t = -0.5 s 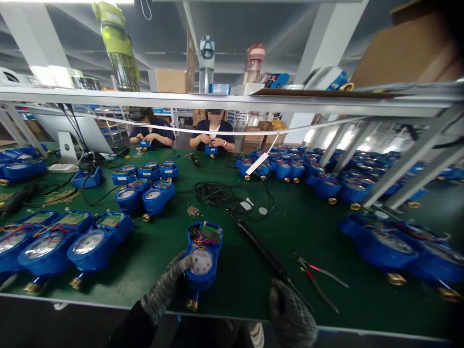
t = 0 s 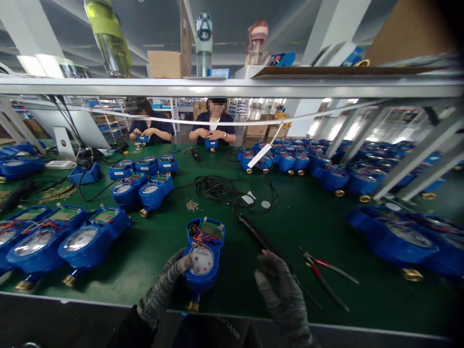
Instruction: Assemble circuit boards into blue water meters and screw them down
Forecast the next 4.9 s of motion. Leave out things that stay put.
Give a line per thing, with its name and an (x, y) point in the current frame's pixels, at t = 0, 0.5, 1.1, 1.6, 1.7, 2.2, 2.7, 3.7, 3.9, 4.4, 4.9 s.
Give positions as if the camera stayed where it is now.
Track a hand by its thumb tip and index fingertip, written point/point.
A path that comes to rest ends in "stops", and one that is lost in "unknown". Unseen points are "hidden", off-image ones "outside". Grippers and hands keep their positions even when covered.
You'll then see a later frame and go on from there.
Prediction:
LCD circuit board in blue tray: (212, 230) (212, 224) (216, 208) (220, 212) (220, 213) (218, 215) (220, 218) (219, 255) (223, 257) (201, 209) (207, 195)
right hand: (259, 270)/(265, 252) (212, 232)/(218, 208) (214, 218)/(221, 198) (216, 223)/(227, 203) (216, 224)/(227, 204) (211, 226)/(226, 208) (212, 229)/(229, 210) (216, 220)/(216, 215) (221, 218)/(217, 212) (217, 227)/(214, 197) (205, 206)/(209, 200)

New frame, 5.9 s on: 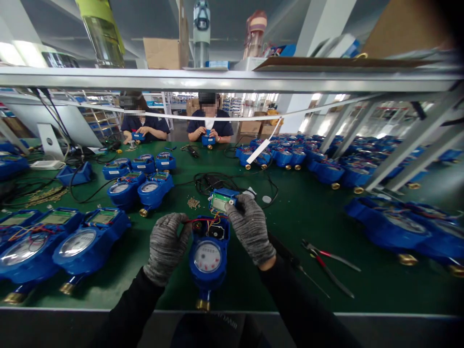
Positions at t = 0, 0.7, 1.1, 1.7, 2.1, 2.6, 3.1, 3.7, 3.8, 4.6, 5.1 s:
LCD circuit board in blue tray: (223, 203) (217, 214) (212, 215) (206, 223) (208, 212) (201, 205) (194, 204) (199, 205) (194, 202) (200, 205) (202, 206)
left hand: (189, 223)/(188, 220) (195, 214)/(196, 210) (197, 207)/(195, 206) (215, 201)/(214, 197) (196, 196)/(196, 197) (203, 210)/(202, 202) (191, 202)/(192, 205) (196, 200)/(190, 199) (192, 200)/(189, 200) (193, 202)/(192, 198) (196, 206)/(192, 202)
right hand: (228, 203)/(231, 202) (224, 206)/(223, 204) (218, 204)/(214, 203) (219, 217)/(210, 207) (222, 213)/(213, 207) (217, 212)/(212, 199) (232, 210)/(222, 211) (216, 215)/(213, 211) (218, 217)/(216, 214) (221, 212)/(219, 208) (221, 214)/(219, 211)

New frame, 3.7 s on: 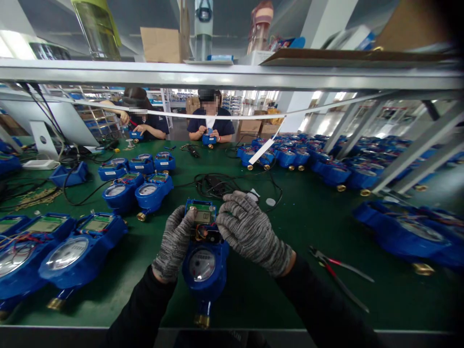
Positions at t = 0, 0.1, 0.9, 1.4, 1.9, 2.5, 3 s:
left hand: (198, 208)/(191, 205) (193, 208)/(190, 206) (194, 208)/(194, 203) (198, 213)/(193, 208) (194, 207)/(196, 206) (209, 217)/(209, 208) (201, 212)/(203, 206)
right hand: (221, 223)/(217, 219) (223, 226)/(220, 222) (225, 220)/(223, 216) (225, 222)/(223, 220) (245, 204)/(242, 200) (226, 221)/(224, 218) (219, 229)/(217, 225)

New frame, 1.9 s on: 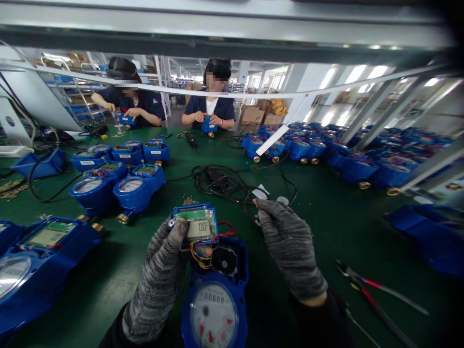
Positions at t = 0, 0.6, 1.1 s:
left hand: (186, 217)/(190, 214) (209, 238)/(210, 219) (196, 227)/(199, 215)
right hand: (261, 210)/(257, 204) (236, 242)/(234, 238) (223, 252)/(221, 249)

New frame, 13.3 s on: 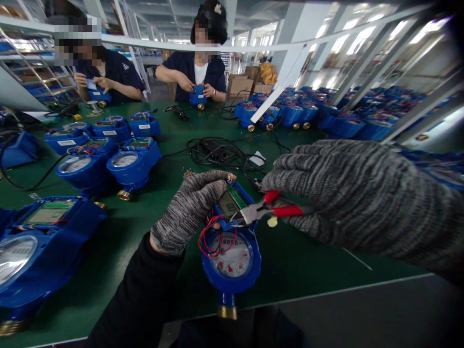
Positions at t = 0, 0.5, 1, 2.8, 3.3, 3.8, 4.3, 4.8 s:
LCD circuit board in blue tray: (232, 200) (231, 200) (232, 201) (205, 174) (205, 171) (205, 168) (216, 177) (218, 182)
red-handled cutting pliers: hidden hidden (263, 210) hidden hidden (352, 204) stops
left hand: (231, 183)/(235, 176) (231, 182)/(234, 176) (229, 182)/(235, 177) (209, 172)/(202, 170) (208, 171)/(201, 169) (213, 171)/(212, 162) (235, 183)/(225, 170) (235, 186)/(230, 175)

